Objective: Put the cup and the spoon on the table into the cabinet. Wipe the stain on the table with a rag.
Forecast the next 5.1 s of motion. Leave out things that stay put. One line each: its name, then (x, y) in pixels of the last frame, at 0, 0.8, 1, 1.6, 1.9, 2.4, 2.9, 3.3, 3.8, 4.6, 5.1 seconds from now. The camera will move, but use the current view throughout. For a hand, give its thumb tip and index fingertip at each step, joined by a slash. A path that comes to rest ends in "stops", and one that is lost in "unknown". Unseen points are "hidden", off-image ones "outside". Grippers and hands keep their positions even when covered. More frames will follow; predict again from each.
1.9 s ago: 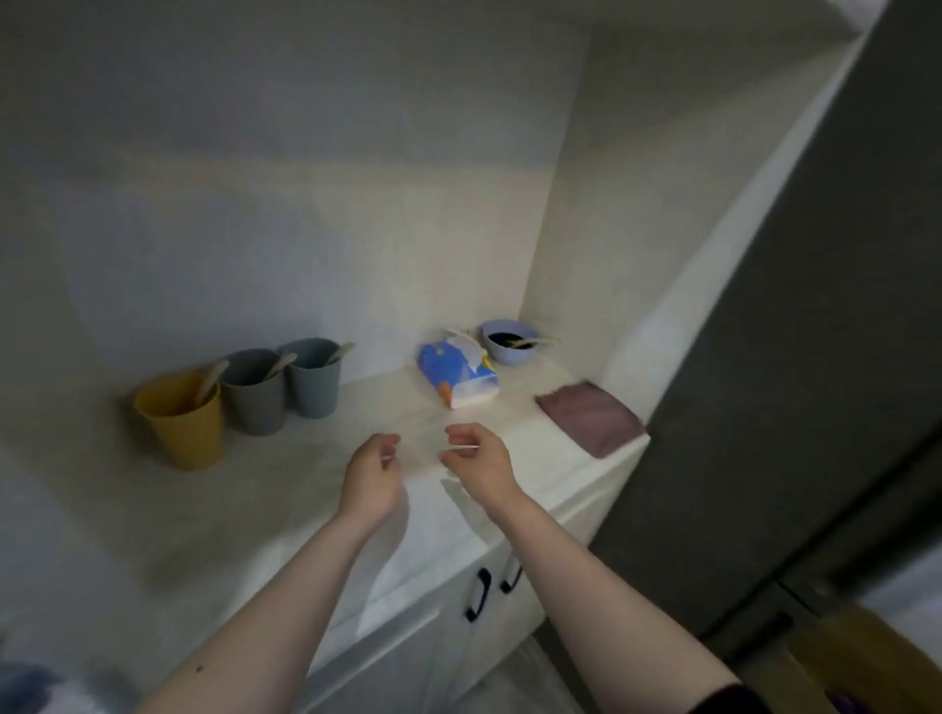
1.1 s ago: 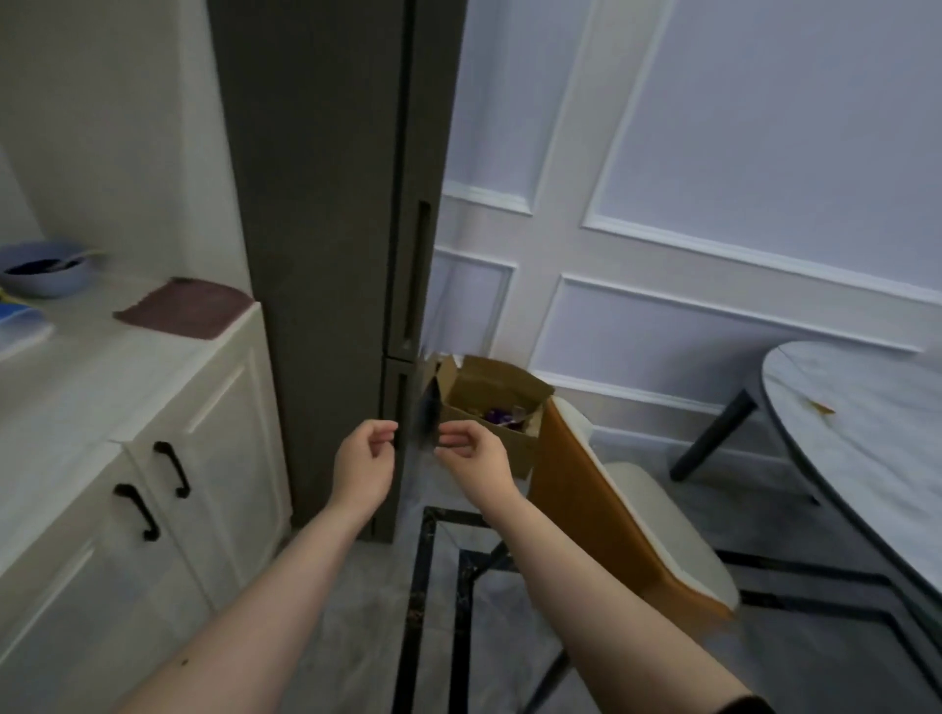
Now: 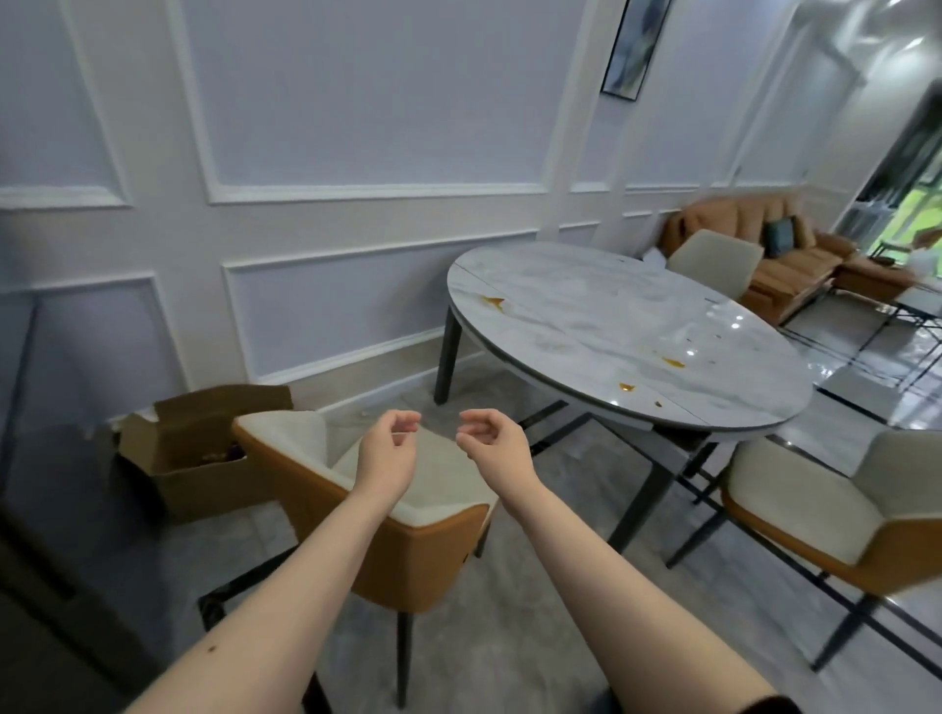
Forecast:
mauve cleaning rag: outside outside outside outside outside outside outside (152, 560) (751, 656) outside outside
left hand: (409, 428)/(418, 414) (37, 457)/(46, 431) outside outside outside outside outside (64, 538)/(104, 549) (694, 597)/(696, 597) (916, 520)/(900, 519) (931, 457)/(895, 448)
right hand: (461, 434)/(459, 418) (102, 415)/(94, 402) outside outside outside outside outside (149, 510)/(153, 503) (792, 624)/(774, 614) outside outside

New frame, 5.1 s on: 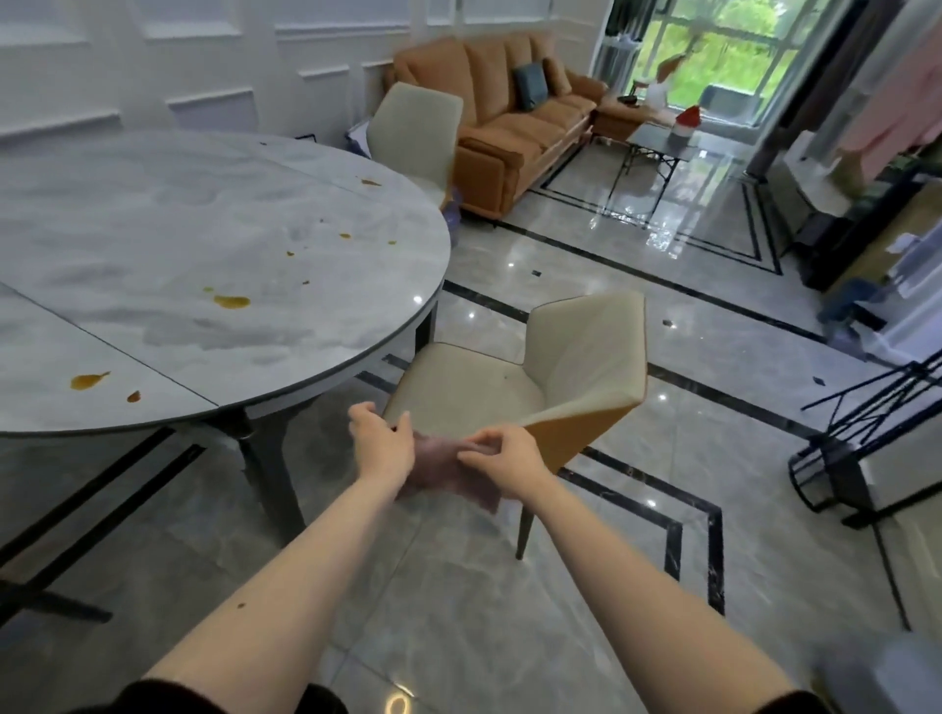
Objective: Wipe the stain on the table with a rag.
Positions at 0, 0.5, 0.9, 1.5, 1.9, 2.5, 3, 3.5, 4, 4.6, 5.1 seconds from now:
mauve cleaning rag: (446, 468) (397, 335) (342, 253) (269, 315) (204, 332) (86, 353) (48, 361) (121, 366) (96, 373) outside outside
left hand: (401, 410)/(371, 404) (370, 331)/(370, 323) (289, 295)/(281, 291) (158, 341)/(148, 331) (56, 405)/(18, 399) outside outside (2, 398)/outside (0, 399)/outside outside outside
right hand: (456, 457)/(460, 452) (409, 318)/(409, 324) (332, 260)/(342, 265) (247, 346)/(243, 323) (195, 356)/(185, 340) (68, 382)/(61, 362) (52, 385)/(20, 374) (132, 361)/(101, 355) (111, 383)/(88, 370) outside outside

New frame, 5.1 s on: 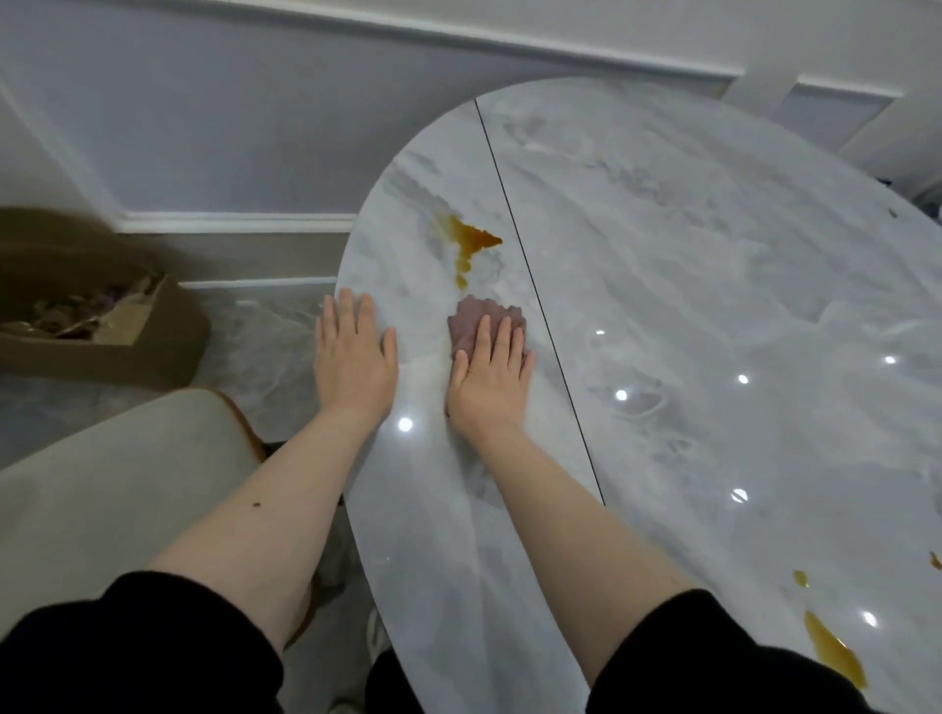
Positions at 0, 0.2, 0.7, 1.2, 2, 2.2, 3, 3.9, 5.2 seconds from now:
mauve cleaning rag: (484, 333) (498, 300) (461, 225) (428, 318) (449, 207) (422, 211) (428, 380) (399, 231) (413, 435)
left hand: (387, 328)/(359, 294) (387, 283)/(364, 255) (380, 266)/(364, 241) (366, 258)/(363, 256) (366, 249)/(352, 229) (364, 248)/(355, 231) (343, 291)/(343, 271) (343, 288)/(327, 264) (350, 354)/(321, 321)
right hand: (465, 351)/(491, 316) (475, 307)/(514, 289) (466, 234)/(458, 206) (447, 343)/(427, 320) (434, 218)/(447, 188) (418, 228)/(413, 194) (439, 366)/(437, 344) (402, 238)/(406, 205) (409, 456)/(420, 408)

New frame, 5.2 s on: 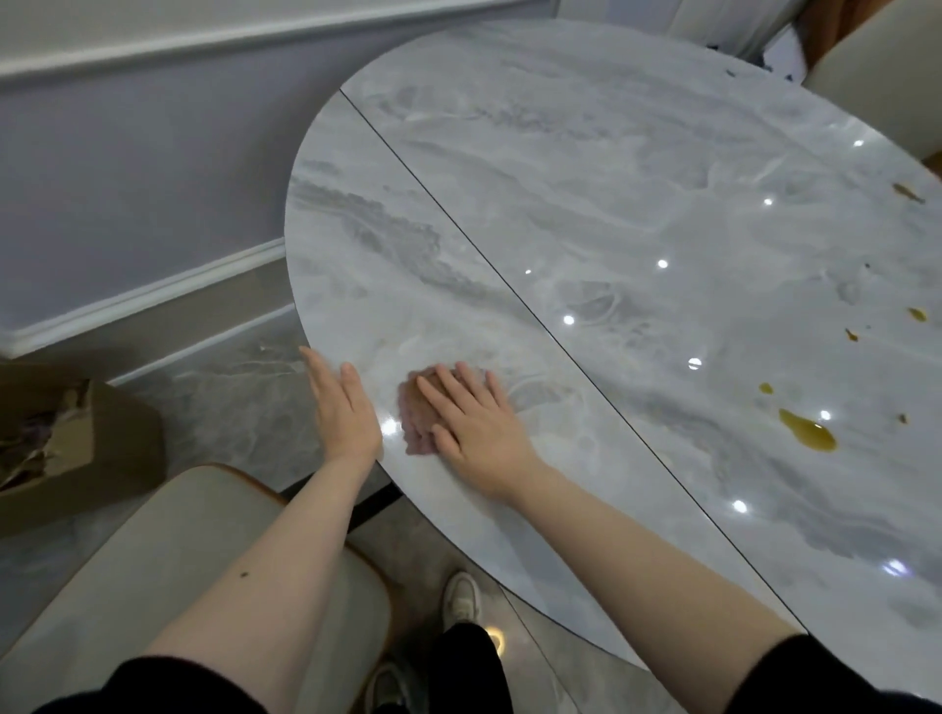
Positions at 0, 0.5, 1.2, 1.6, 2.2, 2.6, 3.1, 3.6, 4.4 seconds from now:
mauve cleaning rag: (430, 408) (655, 457) (790, 444) (853, 404) (802, 369) (818, 424) (900, 477) (889, 363) (880, 400)
left hand: (344, 363)/(302, 345) (532, 416)/(508, 372) (735, 440)/(698, 399) (734, 396)/(694, 360) (714, 391)/(695, 365) (727, 400)/(698, 367) (812, 439)/(777, 387) (852, 392)/(788, 349) (849, 391)/(789, 355)
right hand: (436, 425)/(424, 384) (684, 465)/(662, 439) (809, 470)/(788, 427) (864, 425)/(863, 397) (815, 387)/(818, 359) (843, 451)/(822, 413) (924, 504)/(898, 463) (904, 379)/(894, 353) (906, 425)/(883, 397)

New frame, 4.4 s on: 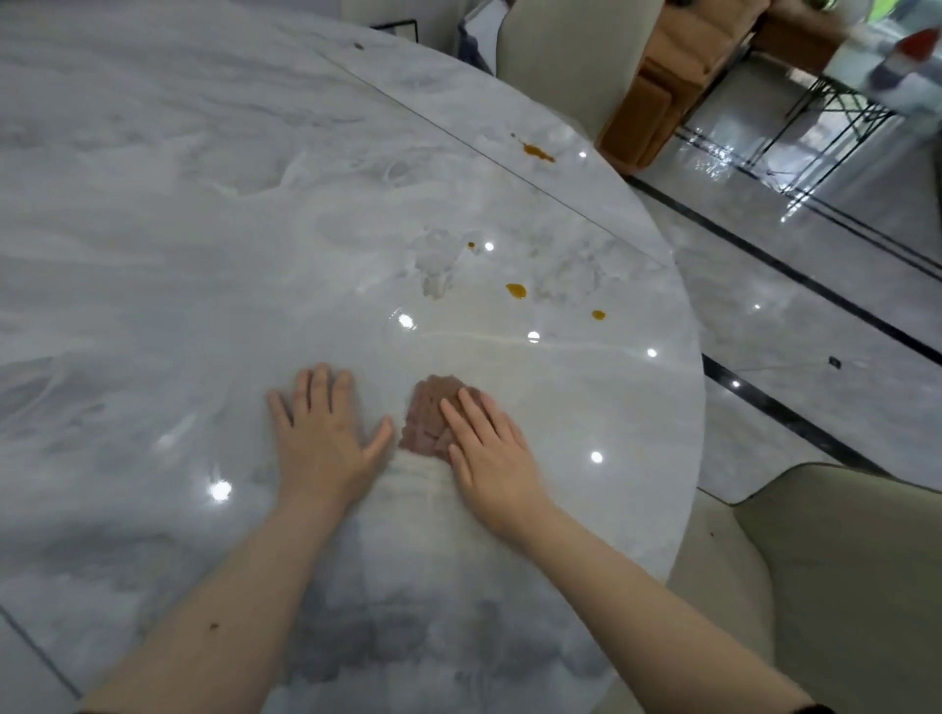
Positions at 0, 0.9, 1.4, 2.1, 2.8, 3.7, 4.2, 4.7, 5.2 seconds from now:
mauve cleaning rag: (436, 417) (401, 301) (443, 386) (675, 473) outside outside outside (857, 174) (697, 105)
left hand: (385, 421)/(341, 385) (371, 386)/(346, 367) (360, 387)/(346, 368) (603, 460)/(584, 441) outside outside outside (847, 170)/(838, 166) (690, 110)/(678, 110)
right hand: (454, 444)/(449, 408) (415, 310)/(406, 280) (461, 406)/(447, 374) (690, 483)/(673, 457) outside outside outside (871, 170)/(839, 173) (710, 100)/(688, 105)

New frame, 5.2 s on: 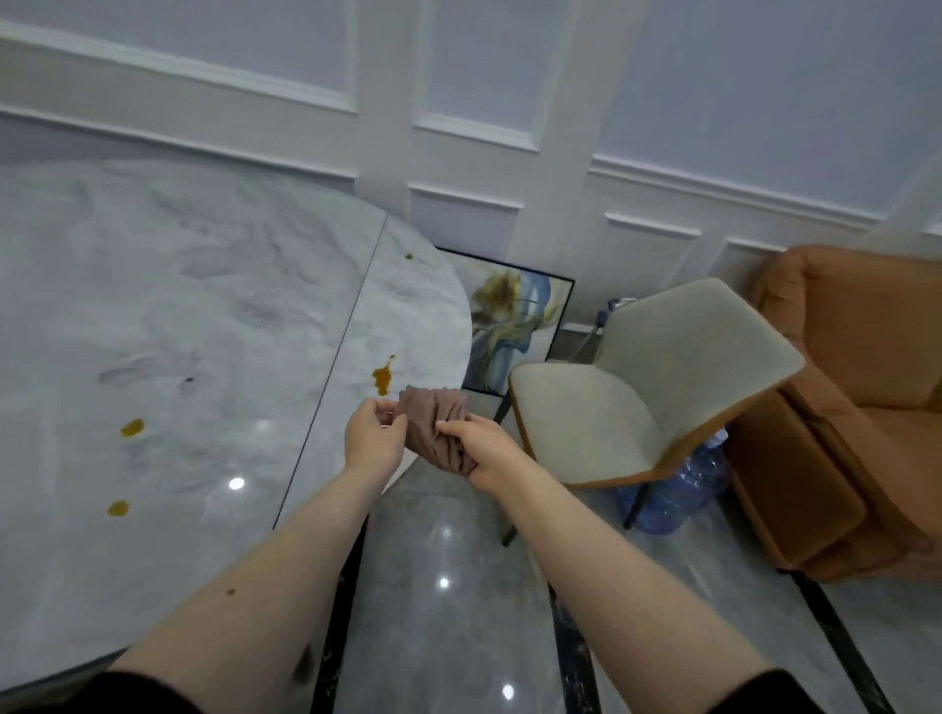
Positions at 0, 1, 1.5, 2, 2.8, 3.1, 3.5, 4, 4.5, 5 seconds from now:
mauve cleaning rag: (434, 425) (439, 240) (411, 248) (395, 254) (404, 266) (401, 295) (365, 341) (373, 350) (381, 363) (395, 384)
left hand: (400, 417)/(397, 410) (418, 254)/(412, 251) (383, 263)/(368, 263) (383, 264)/(368, 260) (376, 263)/(373, 264) (361, 289)/(355, 297) (343, 376)/(330, 382) (333, 410)/(316, 408) stops
right hand: (435, 427)/(433, 420) (446, 243)/(438, 240) (416, 247)/(409, 239) (402, 256)/(390, 250) (412, 266)/(398, 263) (410, 297)/(396, 291) (376, 343)/(357, 338) (379, 353)/(367, 339) (388, 364)/(376, 347) (400, 377)/(385, 370)

